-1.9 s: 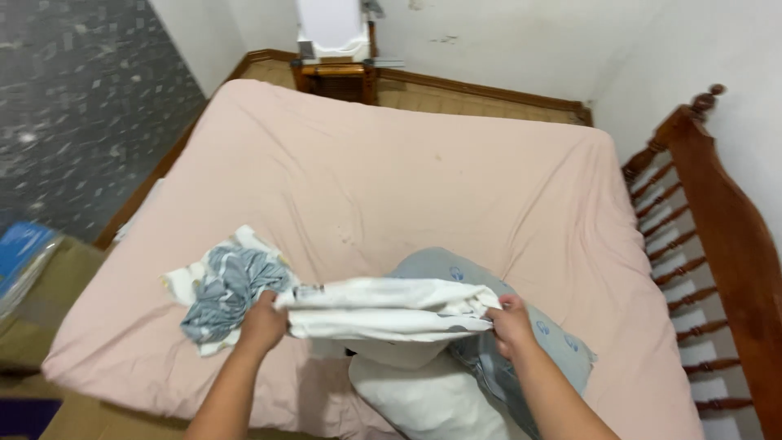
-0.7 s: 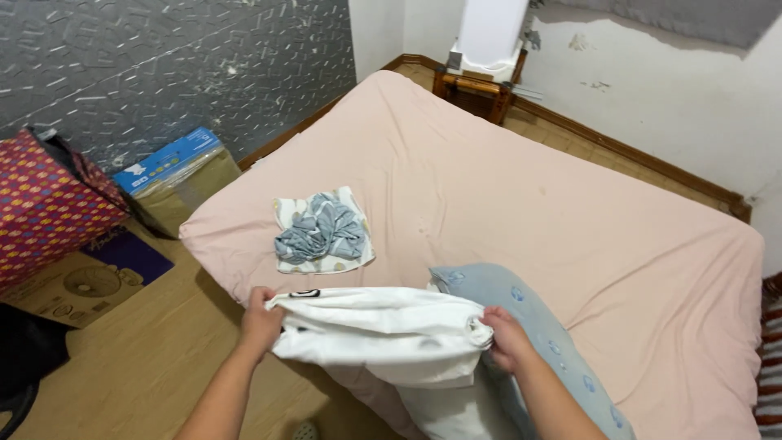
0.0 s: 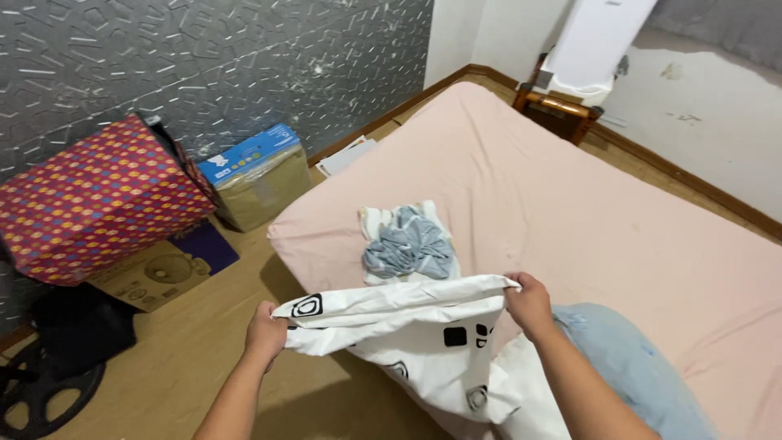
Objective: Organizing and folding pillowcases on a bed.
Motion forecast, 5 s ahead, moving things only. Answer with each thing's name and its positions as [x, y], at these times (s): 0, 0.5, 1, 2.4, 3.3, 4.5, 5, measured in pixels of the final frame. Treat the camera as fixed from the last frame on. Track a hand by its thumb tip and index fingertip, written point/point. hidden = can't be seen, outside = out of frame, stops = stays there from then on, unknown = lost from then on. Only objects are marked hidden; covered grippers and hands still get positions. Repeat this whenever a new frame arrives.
white pillowcase with black squares: [415, 340] [377, 292] [390, 205] [470, 118] [439, 208] [483, 151] [483, 151]
blue-grey diamond-pattern pillowcase: [408, 247] [408, 247] [408, 247] [408, 247] [408, 247] [412, 140] [414, 204]
left hand: [280, 314]/[278, 311] [277, 282]/[278, 284] [294, 196]/[302, 193] [405, 93]/[410, 82] [337, 254]/[347, 243] [404, 148]/[407, 132] [419, 146]/[417, 144]
right hand: [509, 285]/[513, 271] [498, 258]/[492, 257] [516, 175]/[498, 174] [589, 161]/[596, 156] [462, 323]/[472, 319] [402, 222]/[432, 200] [410, 233]/[442, 214]

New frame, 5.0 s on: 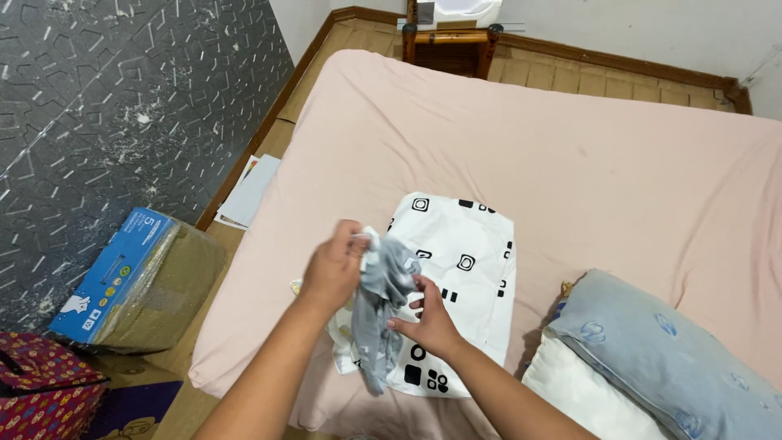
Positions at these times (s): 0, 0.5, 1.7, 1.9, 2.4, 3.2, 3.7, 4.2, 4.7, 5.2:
blue-grey diamond-pattern pillowcase: [381, 299] [423, 304] [424, 311] [440, 317] [449, 305] [457, 319] [432, 342] [487, 186] [407, 242] [365, 259]
left hand: [360, 237]/[354, 232] [363, 280]/[372, 263] [407, 328]/[395, 280] [402, 309]/[400, 290] [368, 284]/[359, 255] [366, 319]/[361, 310] [357, 323]/[347, 329] [375, 180]/[367, 181] [342, 309]/[340, 299] [306, 368]/[310, 362]
right hand: [390, 324]/[415, 278] [484, 256]/[479, 255] [428, 318]/[431, 295] [466, 305]/[464, 259] [525, 322]/[519, 308] [547, 346]/[544, 332] [524, 360]/[518, 354] [612, 218]/[616, 209] [493, 333]/[504, 332] [450, 406]/[464, 396]

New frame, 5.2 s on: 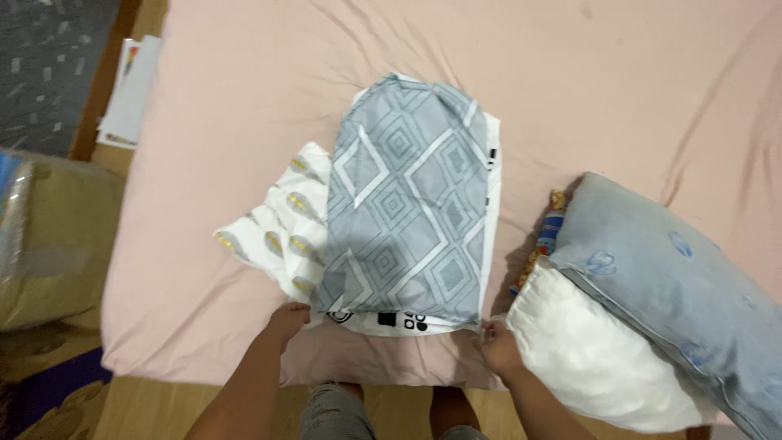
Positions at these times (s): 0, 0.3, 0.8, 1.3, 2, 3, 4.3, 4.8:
white pillowcase with black squares: [403, 323] [403, 323] [403, 323] [403, 323] [403, 323] [403, 323] [399, 176] [384, 141]
blue-grey diamond-pattern pillowcase: [406, 205] [406, 205] [406, 205] [406, 205] [406, 205] [406, 205] [379, 135] [317, 126]
white feather-print pillowcase: [283, 227] [268, 230] [301, 253] [320, 329] [412, 199] [401, 237] hidden hidden
left hand: [310, 319]/[311, 309] [303, 297]/[298, 291] [255, 273]/[257, 265] [246, 296]/[243, 285] [310, 180]/[291, 145] [348, 280]/[330, 270] [302, 168]/[304, 175] [343, 181]/[348, 187]
right hand: [474, 340]/[486, 327] [448, 354]/[452, 343] [397, 336]/[407, 310] [367, 327]/[356, 347] [510, 196]/[548, 162] [436, 290]/[448, 289] [494, 168]/[487, 171] [446, 237]/[447, 239]

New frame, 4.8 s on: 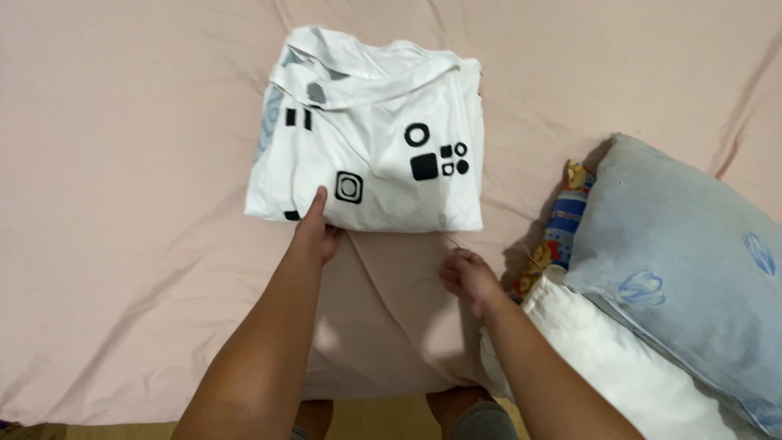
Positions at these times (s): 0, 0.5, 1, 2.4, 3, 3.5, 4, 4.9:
white pillowcase with black squares: [369, 141] [343, 203] outside outside hidden hidden hidden outside
left hand: [321, 190]/[330, 195] [316, 239]/[327, 208] outside outside unknown
right hand: [453, 255]/[454, 256] [481, 257]/[473, 262] [422, 353]/[427, 319] outside outside outside unknown

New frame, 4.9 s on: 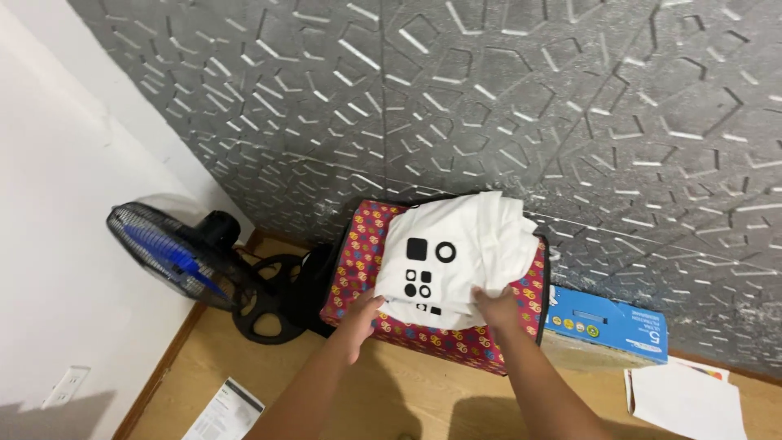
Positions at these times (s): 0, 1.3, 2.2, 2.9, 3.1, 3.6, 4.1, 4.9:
white pillowcase with black squares: [452, 259] [446, 225] stops
left hand: [381, 298]/[378, 289] [498, 400]/[505, 402] outside unknown
right hand: [474, 287]/[489, 286] outside unknown

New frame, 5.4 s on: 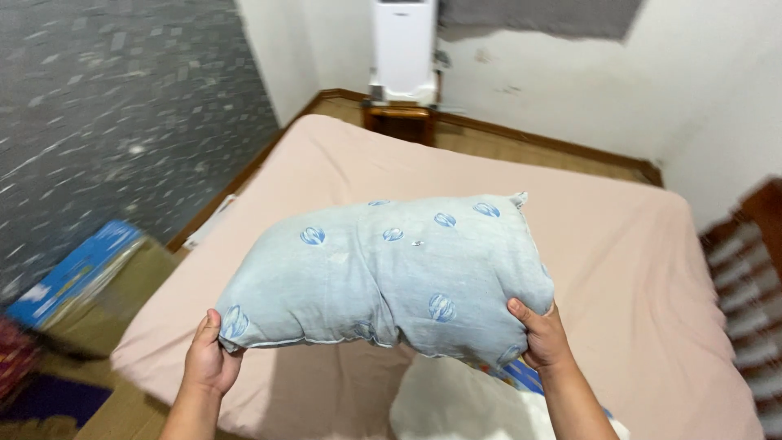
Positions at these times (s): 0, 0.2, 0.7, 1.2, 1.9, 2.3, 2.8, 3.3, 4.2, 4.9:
light blue pillow: [391, 275] [332, 298] [138, 342] outside outside outside outside outside outside hidden
left hand: [209, 309]/[234, 301] [144, 359]/[173, 345] outside outside outside outside outside outside outside [12, 277]/[45, 275]
right hand: [508, 300]/[516, 274] [449, 302]/[455, 269] [247, 306]/[269, 274] [68, 271]/[88, 251] outside outside outside outside outside/[4, 267] [150, 336]/[185, 323]

